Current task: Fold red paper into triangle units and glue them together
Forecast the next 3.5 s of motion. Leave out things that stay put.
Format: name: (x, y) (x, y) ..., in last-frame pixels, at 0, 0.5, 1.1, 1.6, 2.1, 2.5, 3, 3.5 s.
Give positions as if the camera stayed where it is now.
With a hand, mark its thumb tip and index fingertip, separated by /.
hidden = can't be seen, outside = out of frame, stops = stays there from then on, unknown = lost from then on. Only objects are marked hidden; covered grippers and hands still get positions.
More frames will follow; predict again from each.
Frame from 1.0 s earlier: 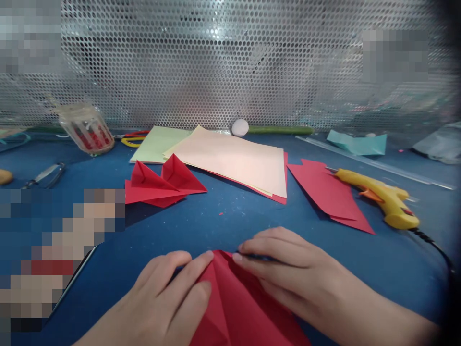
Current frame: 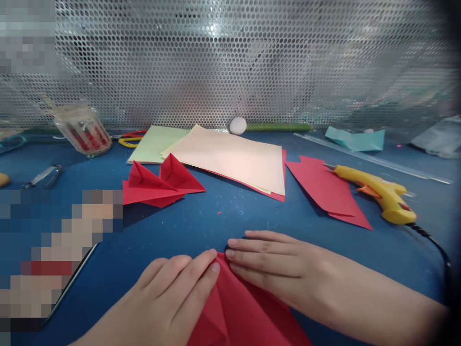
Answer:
red paper sheet with triangular folds: (238, 308) (239, 309) (240, 308) (239, 310) (237, 311) (234, 309) (227, 312) (224, 309)
left hand: (198, 312)/(216, 270) (200, 313)/(223, 261) (208, 334)/(224, 257) (208, 344)/(222, 260) (209, 342)/(220, 264) (189, 322)/(220, 268) (183, 310)/(219, 269) (187, 333)/(219, 270)
right hand: (258, 283)/(224, 272) (262, 279)/(231, 269) (265, 290)/(229, 273) (262, 289)/(228, 272) (269, 281)/(261, 288) (263, 269)/(256, 276) (247, 319)/(218, 295) (272, 317)/(269, 333)

